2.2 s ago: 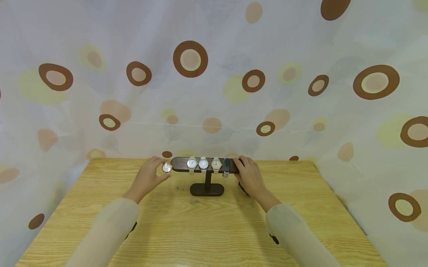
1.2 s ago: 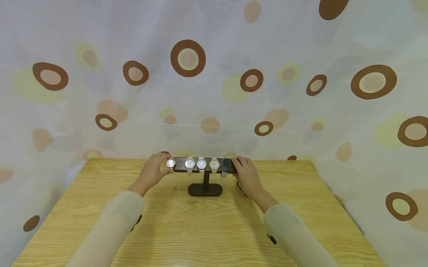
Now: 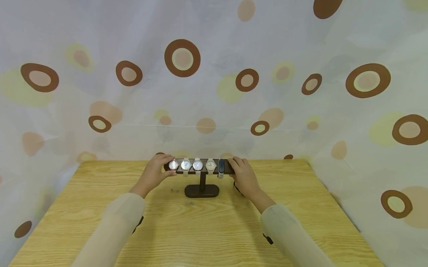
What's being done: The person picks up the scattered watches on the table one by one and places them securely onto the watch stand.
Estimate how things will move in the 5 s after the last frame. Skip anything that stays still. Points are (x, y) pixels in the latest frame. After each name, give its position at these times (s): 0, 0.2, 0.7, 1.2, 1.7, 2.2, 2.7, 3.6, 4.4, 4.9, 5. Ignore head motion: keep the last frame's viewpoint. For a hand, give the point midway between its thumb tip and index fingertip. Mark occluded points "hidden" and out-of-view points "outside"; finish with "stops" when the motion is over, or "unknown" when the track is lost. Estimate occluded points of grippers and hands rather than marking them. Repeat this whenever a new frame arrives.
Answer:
black digital sports watch: (237, 188) (237, 188) (237, 188) (237, 188) (237, 188) (237, 188) (237, 188) (247, 192) (231, 198) (218, 200) (217, 200)
left hand: (182, 165) (182, 165) (182, 165) (182, 164) (182, 164) (173, 163) (173, 179) (199, 198) (219, 198) (224, 197) (224, 196)
right hand: (233, 166) (233, 166) (233, 166) (233, 166) (233, 166) (242, 165) (257, 175) (252, 186) (242, 190) (232, 194) (230, 195)

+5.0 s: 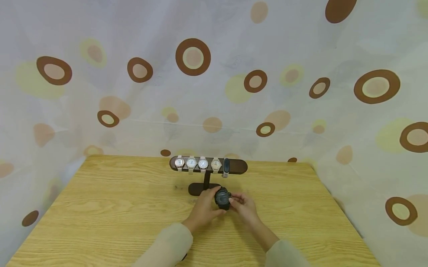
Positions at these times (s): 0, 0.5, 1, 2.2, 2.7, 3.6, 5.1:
black digital sports watch: (223, 198) (219, 200) (217, 199) (227, 201) (235, 202) (244, 196) (246, 163)
left hand: (228, 196) (224, 197) (222, 198) (200, 197) (179, 182) (190, 163) (190, 162)
right hand: (234, 195) (230, 196) (225, 200) (230, 199) (238, 199) (247, 194) (248, 165)

